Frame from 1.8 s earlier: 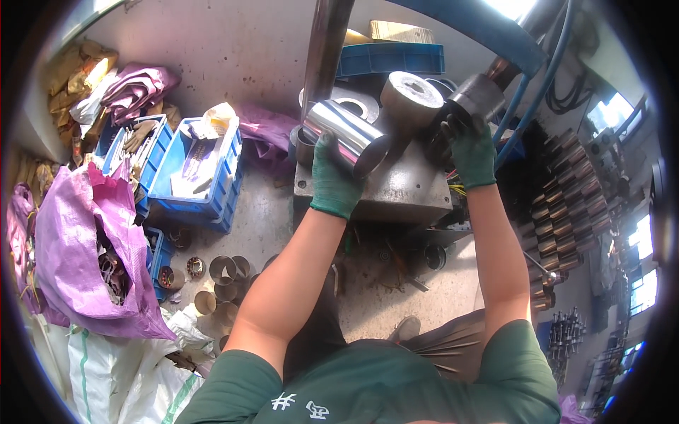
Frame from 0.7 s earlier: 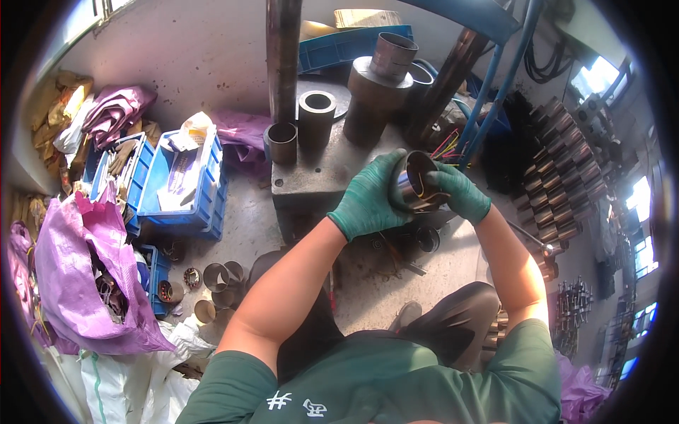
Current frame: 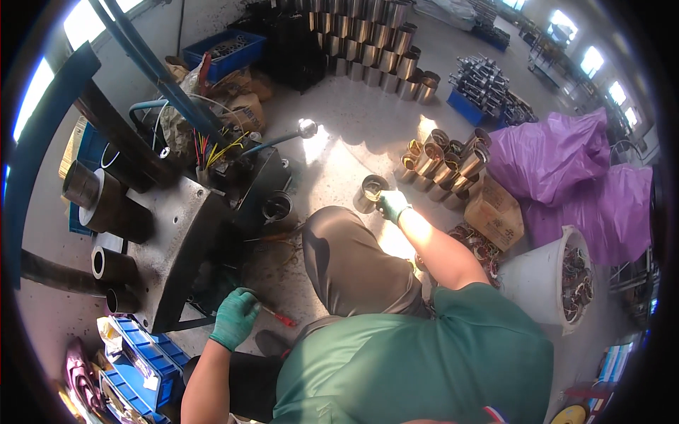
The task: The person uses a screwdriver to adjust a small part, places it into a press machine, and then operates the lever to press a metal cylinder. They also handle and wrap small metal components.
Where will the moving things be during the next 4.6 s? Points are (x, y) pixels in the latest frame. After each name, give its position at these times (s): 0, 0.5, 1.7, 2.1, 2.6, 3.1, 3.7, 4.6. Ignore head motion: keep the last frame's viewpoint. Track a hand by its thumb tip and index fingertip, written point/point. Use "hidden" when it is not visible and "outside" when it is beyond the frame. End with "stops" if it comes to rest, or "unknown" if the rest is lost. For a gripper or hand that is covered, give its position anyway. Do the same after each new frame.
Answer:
shiny steel motor housing: (370, 194) (468, 141) hidden hidden hidden hidden hidden hidden
left hand: (256, 306)/(254, 300) (245, 306)/(242, 299) (151, 258)/(147, 252) (136, 264)/(135, 258) (163, 254)/(158, 250) (197, 256)/(195, 250) (181, 257)/(181, 258) (196, 277)/(187, 272)
right hand: (380, 193)/(378, 197) (446, 146)/(446, 146) (297, 214)/(294, 213) (258, 306)/(255, 305) (241, 322)/(239, 324) (268, 312)/(268, 311) (230, 300)/(226, 298) (180, 199)/(180, 192)

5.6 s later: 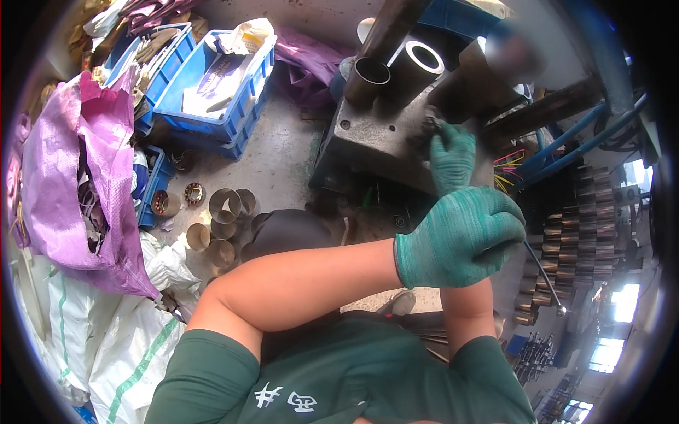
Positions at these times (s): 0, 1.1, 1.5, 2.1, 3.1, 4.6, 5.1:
dark oily rag: (426, 134) (499, 222) hidden hidden hidden hidden hidden
copper-wound stator with lead wires: hidden hidden hidden hidden hidden (465, 292) (481, 231)
left hand: (508, 249)/(518, 238) (475, 162)/(484, 149) (452, 100)/(451, 88) (314, 63)/(320, 49) (296, 109)/(306, 91) (465, 202)/(471, 188) (454, 253)/(490, 202)
right hand: (435, 138)/(437, 125) (495, 223)/(495, 221) (391, 209)/(394, 202) (466, 261)/(461, 254) (484, 290)/(483, 282) (455, 296)/(456, 290) (496, 242)/(480, 211)

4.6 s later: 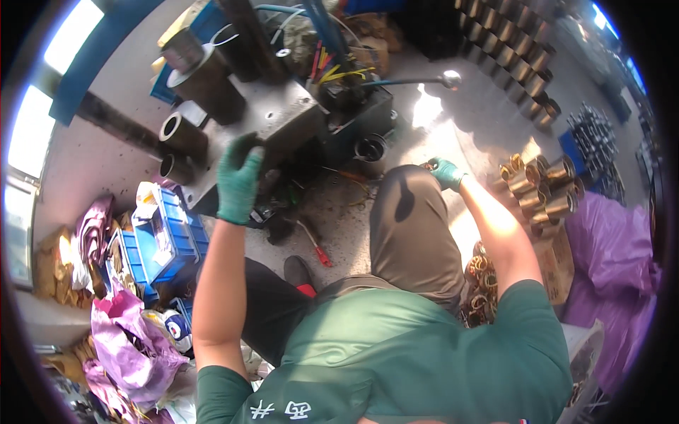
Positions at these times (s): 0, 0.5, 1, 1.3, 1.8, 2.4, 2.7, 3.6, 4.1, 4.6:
copper-wound stator with lead wires: (431, 166) (292, 146) (295, 171) (291, 167) (282, 160) (297, 166) (299, 170) (299, 169) (273, 186) (285, 169)
left hand: (260, 150)/(258, 136) (305, 179)/(266, 128) (305, 202)/(262, 150) (307, 197)/(273, 152) (282, 177)/(263, 146) (285, 176)/(281, 153) (287, 175)/(275, 155) (271, 160)/(278, 153) (267, 168)/(267, 165) (265, 162)/(265, 154)
right hand: (423, 180)/(426, 173) (302, 138)/(283, 135) (329, 160)/(280, 146) (314, 172)/(282, 138) (307, 147)/(306, 143) (309, 165)/(312, 152) (308, 170)/(311, 149) (322, 162)/(320, 163) (353, 156)/(360, 156) (398, 142)/(391, 140)

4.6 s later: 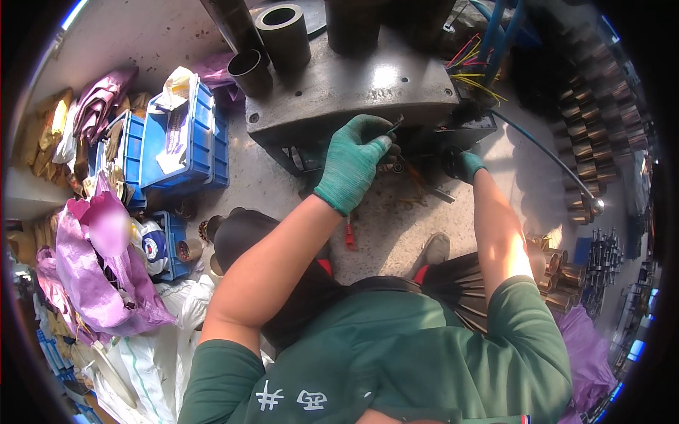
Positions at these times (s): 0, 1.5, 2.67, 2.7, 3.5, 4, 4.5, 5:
copper-wound stator with lead wires: (386, 159) (363, 187) stops
black-handled scissors: hidden (400, 190) (392, 206) (392, 206) (394, 204) (394, 203) (395, 203) (398, 198)
left hand: (367, 139)/(367, 129) (368, 166)/(370, 162) (361, 159)/(359, 156) (361, 160)/(360, 156) (360, 164)/(359, 161) stops
right hand: (435, 162)/(429, 158) (394, 202)/(387, 188) (390, 208)/(385, 218) (389, 208)/(384, 218) (390, 201)/(382, 212) (391, 196)/(381, 209) (390, 196)/(382, 209) (390, 203)/(384, 203)

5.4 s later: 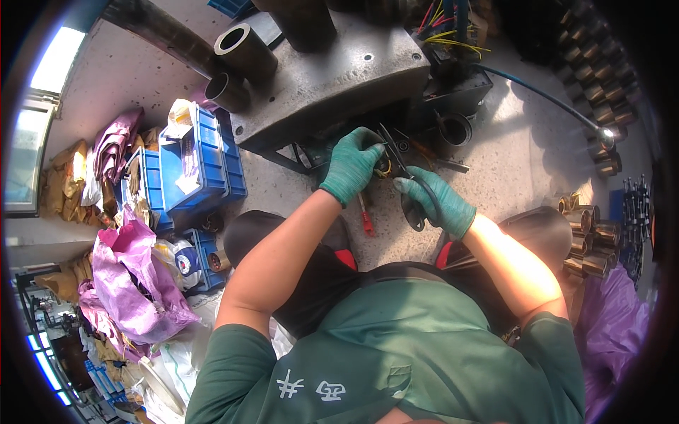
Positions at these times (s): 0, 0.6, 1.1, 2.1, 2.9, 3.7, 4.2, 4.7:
copper-wound stator with lead wires: (381, 165) (383, 168) (382, 170) (389, 175) (385, 163) (371, 159) (365, 154) (349, 145)
black-handled scissors: (405, 176) (409, 177) (410, 178) (401, 147) (441, 130) (413, 172) (433, 172) (443, 137)
left hand: (380, 147)/(380, 143) (385, 152)/(387, 147) (384, 152)/(384, 146) (381, 161)/(385, 153) (385, 145)/(391, 144) (373, 146)/(375, 146) (361, 139)/(367, 139) (337, 127)/(349, 126)
right hand: (395, 183)/(393, 181) (402, 174)/(397, 186) (401, 179)/(398, 186) (393, 150)/(398, 125) (415, 139)/(423, 120) (399, 174)/(403, 184) (424, 159)/(425, 165) (441, 136)/(440, 133)

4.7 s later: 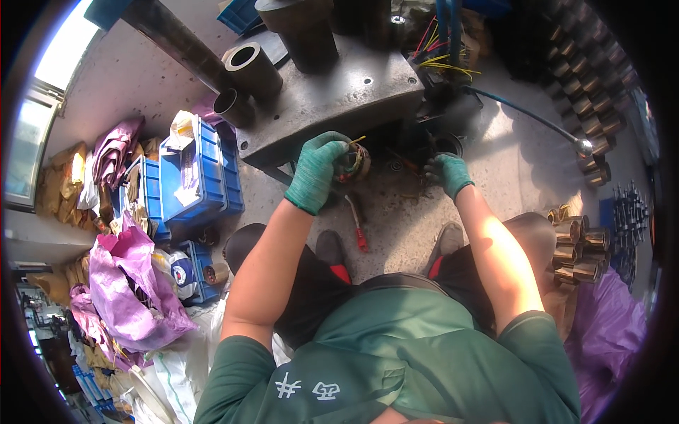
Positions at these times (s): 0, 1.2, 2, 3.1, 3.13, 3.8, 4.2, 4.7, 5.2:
copper-wound stator with lead wires: (351, 162) (387, 130) outside outside stops
black-handled scissors: (437, 157) (437, 192) stops
thin steel sleeve: hidden hidden hidden hidden hidden (259, 254) (250, 239) (234, 212) (255, 201)
press lever with ball knob: (528, 111) (528, 111) (528, 111) (528, 111) (528, 111) (528, 111) (525, 66) (515, 63) (516, 68)
left hand: (340, 145)/(351, 145) (402, 174)/(374, 93) outside (216, 12)/(205, 17) (208, 30)/(206, 34) (261, 245)/(244, 245) (261, 241)/(238, 243) (274, 216)/(255, 207) (269, 206)/(255, 193)
right hand: (435, 155)/(434, 153) (430, 129)/(381, 127) (412, 135)/(386, 142) (466, 121)/(437, 104) (474, 120)/(446, 100) (580, 126)/(593, 112) (557, 42)/(578, 35) (565, 43)/(587, 46) (576, 49)/(588, 66)

